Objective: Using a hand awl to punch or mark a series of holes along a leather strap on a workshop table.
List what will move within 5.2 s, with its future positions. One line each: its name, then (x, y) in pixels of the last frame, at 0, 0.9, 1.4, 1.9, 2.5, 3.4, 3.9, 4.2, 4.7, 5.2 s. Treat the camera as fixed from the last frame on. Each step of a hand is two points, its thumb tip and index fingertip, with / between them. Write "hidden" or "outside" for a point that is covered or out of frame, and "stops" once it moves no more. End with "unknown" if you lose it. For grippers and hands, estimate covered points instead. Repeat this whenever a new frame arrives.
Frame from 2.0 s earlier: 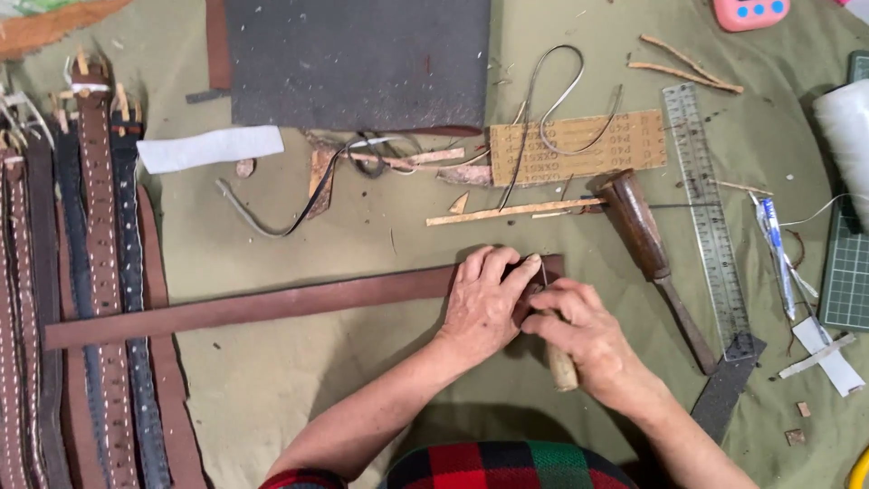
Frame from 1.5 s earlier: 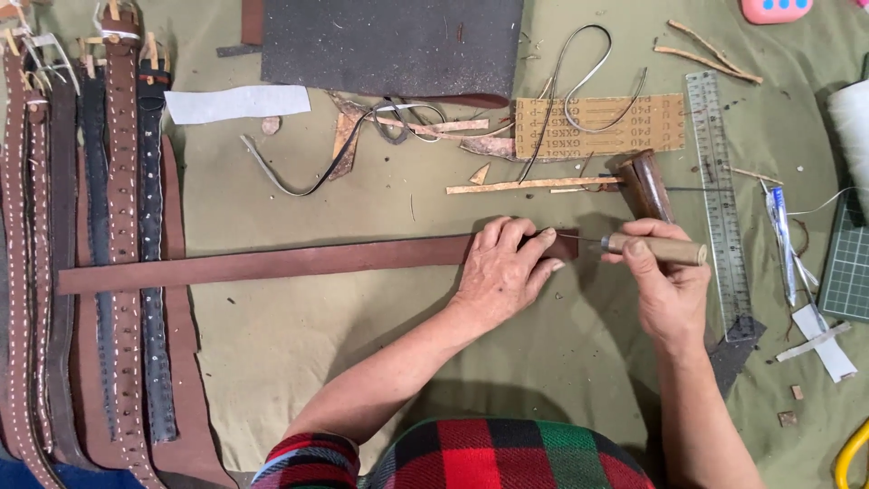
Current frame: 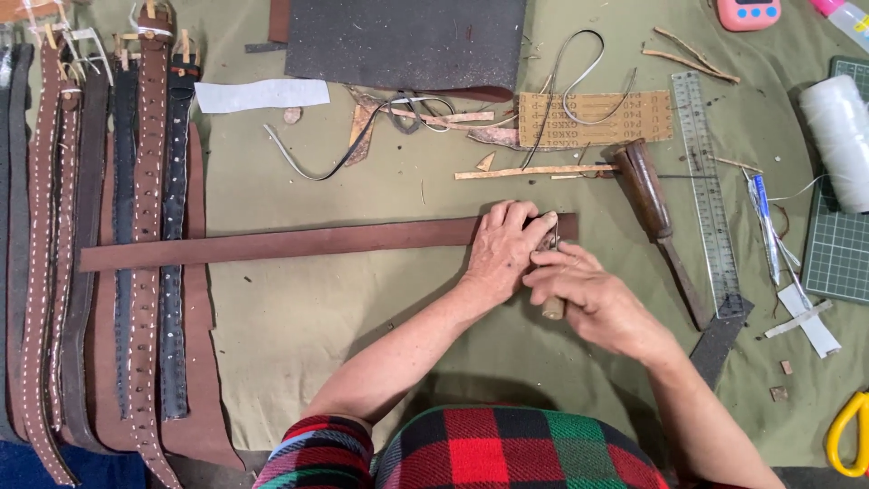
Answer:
wooden-handled awl: (553, 283) (644, 240) (660, 237) (638, 225) (638, 223) (635, 221) (636, 216) stops
left hand: (536, 247)/(551, 216) (546, 241)/(550, 228) (550, 257)/(553, 235) stops
right hand: (551, 302)/(529, 303) (621, 244)/(640, 226) (638, 234)/(651, 220) (622, 225)/(632, 212) (620, 223)/(628, 211) (617, 221)/(628, 209) (616, 213)/(625, 207) (623, 209)/(622, 212) stops

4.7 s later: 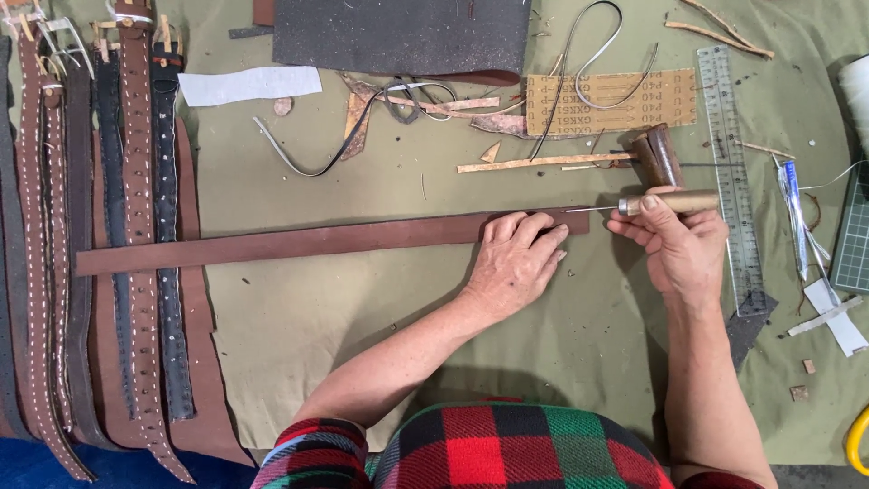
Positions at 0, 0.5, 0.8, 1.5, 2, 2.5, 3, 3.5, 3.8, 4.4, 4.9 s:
wooden-handled awl: (657, 204) (658, 204) (658, 203) (658, 199) (641, 193) (604, 209) (598, 207) (593, 212) (593, 215) (581, 208) (583, 202)
chisel with thick dark wooden handle: (664, 177) (664, 177) (664, 177) (664, 177) (664, 177) (664, 177) (664, 177) (685, 206) outside (659, 230) (665, 216)
left hand: (556, 255)/(562, 231) (556, 255)/(563, 231) (556, 255)/(563, 231) (555, 253)/(562, 232) (546, 247)/(561, 232) (620, 239)/(623, 187) (609, 223)/(613, 184) (610, 228)/(611, 192) (599, 227)/(613, 205) (595, 221)/(596, 192) (591, 211)/(585, 198)
right hand: (644, 197)/(636, 210) (646, 198)/(639, 209) (642, 198)/(640, 204) (630, 198)/(637, 191) (604, 202)/(625, 184) (593, 213)/(597, 203) (625, 210)/(651, 182) (675, 221)/(702, 189) (830, 301)/outside (672, 262)/(690, 204) (666, 258)/(691, 197)

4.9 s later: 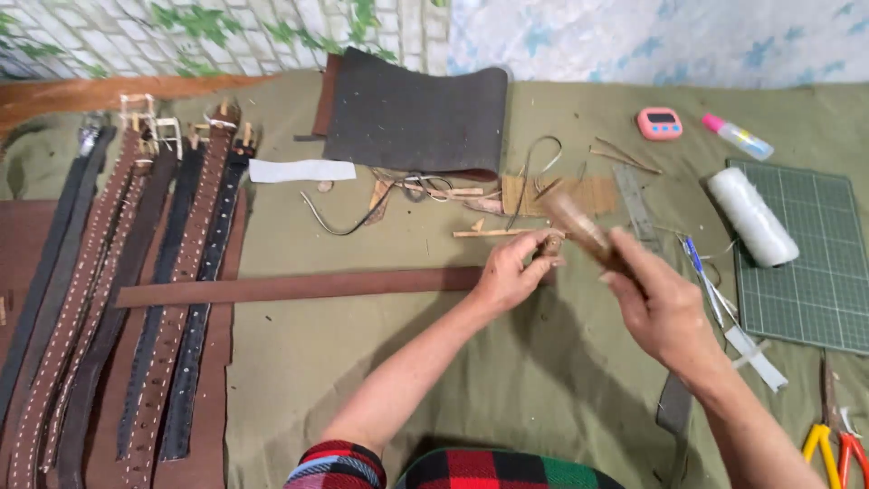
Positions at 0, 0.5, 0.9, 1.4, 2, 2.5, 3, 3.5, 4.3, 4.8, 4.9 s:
chisel with thick dark wooden handle: (600, 249) (602, 219) stops
left hand: (553, 254)/(548, 246) (553, 262)/(547, 241) (551, 264)/(545, 244) (555, 269)/(551, 250) (557, 269)/(551, 249) (559, 270)/(552, 246) (556, 269)/(551, 246) (555, 266)/(552, 250) (557, 273)/(558, 256) (553, 270)/(555, 253) (552, 268)/(553, 249)
right hand: (607, 280)/(613, 234) (603, 233)/(612, 213) (600, 234)/(616, 213) (599, 237)/(618, 217) (599, 236)/(617, 220) stops

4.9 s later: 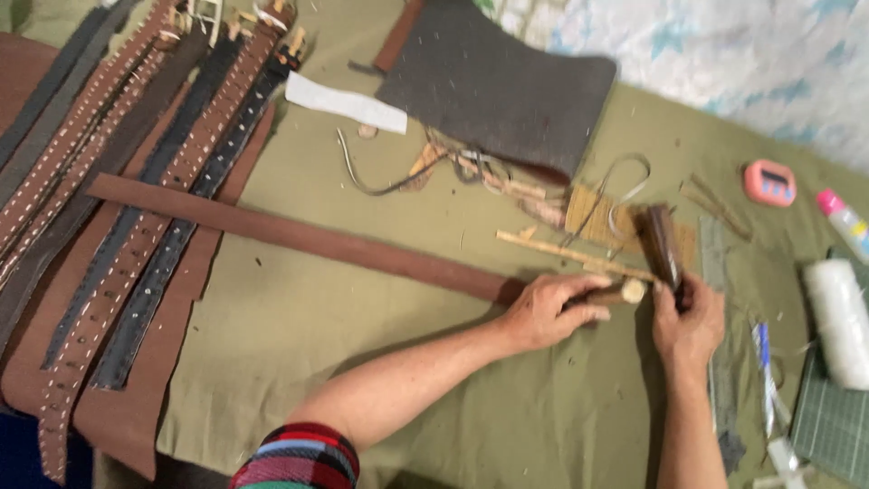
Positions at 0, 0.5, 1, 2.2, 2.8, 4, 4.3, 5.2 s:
wooden-handled awl: (612, 295) (602, 289) (645, 298) (663, 291) (665, 301) (645, 333) (669, 313) (667, 315)
left hand: (606, 312)/(613, 289) (592, 305)/(601, 273) (566, 295)/(574, 288) (536, 357)/(569, 306) (540, 351)/(570, 307) (546, 354)/(579, 307) stops
right hand: (663, 288)/(678, 278) (603, 322)/(644, 274) (618, 293)/(637, 289) (648, 288)/(653, 285) (622, 298)/(649, 288) (608, 334)/(625, 316) (651, 312)/(667, 302) (649, 307)/(665, 303)

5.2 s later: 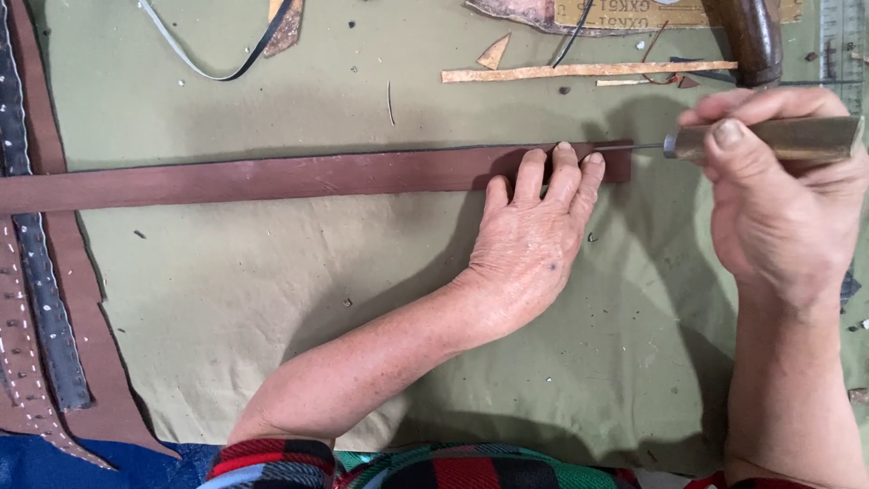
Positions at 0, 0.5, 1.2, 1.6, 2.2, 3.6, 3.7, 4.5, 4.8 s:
wooden-handled awl: (747, 140) (678, 231) (749, 133) (753, 133) (750, 128) (706, 208) (711, 205) (709, 204) (731, 173)
right hand: (709, 134)/(742, 118) (636, 230)/(636, 207) (684, 146)/(734, 106) (715, 159)/(747, 123) (686, 131)/(721, 110) (651, 210)/(658, 201) (673, 202)/(666, 198) (639, 206)/(662, 187) (669, 175)/(699, 145)

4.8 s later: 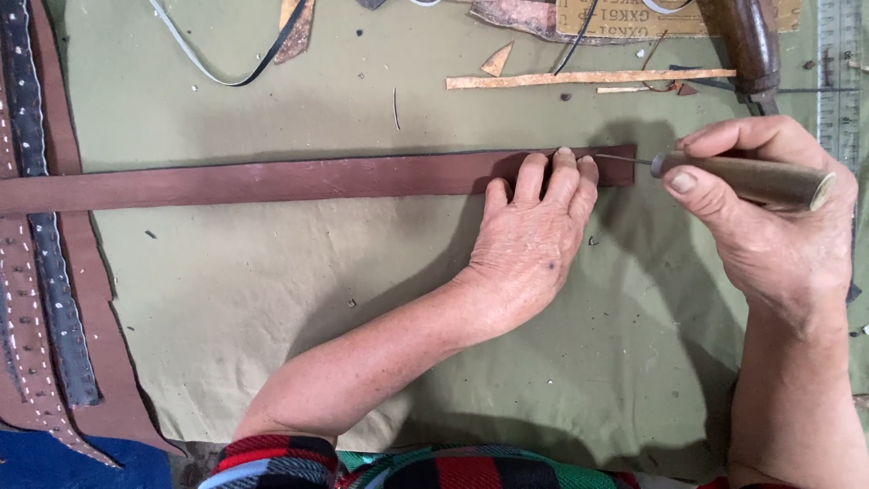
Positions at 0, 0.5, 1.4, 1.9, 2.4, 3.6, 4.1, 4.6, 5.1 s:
wooden-handled awl: (728, 177) (701, 185) (726, 178) (681, 240) (848, 111) (749, 123) (747, 121) (744, 121) (689, 141)
left hand: (558, 234)/(585, 159) (556, 236)/(596, 161) (550, 245)/(594, 161) (553, 233)/(592, 163) (547, 242)/(592, 162) (556, 233)/(595, 160) (552, 233)/(596, 160) (553, 231)/(595, 159) (561, 217)/(581, 170)
right hand: (668, 178)/(697, 149) (634, 195)/(678, 153) (672, 186)/(714, 157) (626, 236)/(622, 214) (867, 126)/outside (712, 112)/(716, 124) (706, 112)/(706, 123) (693, 116)/(711, 123) (631, 145)/(669, 130)

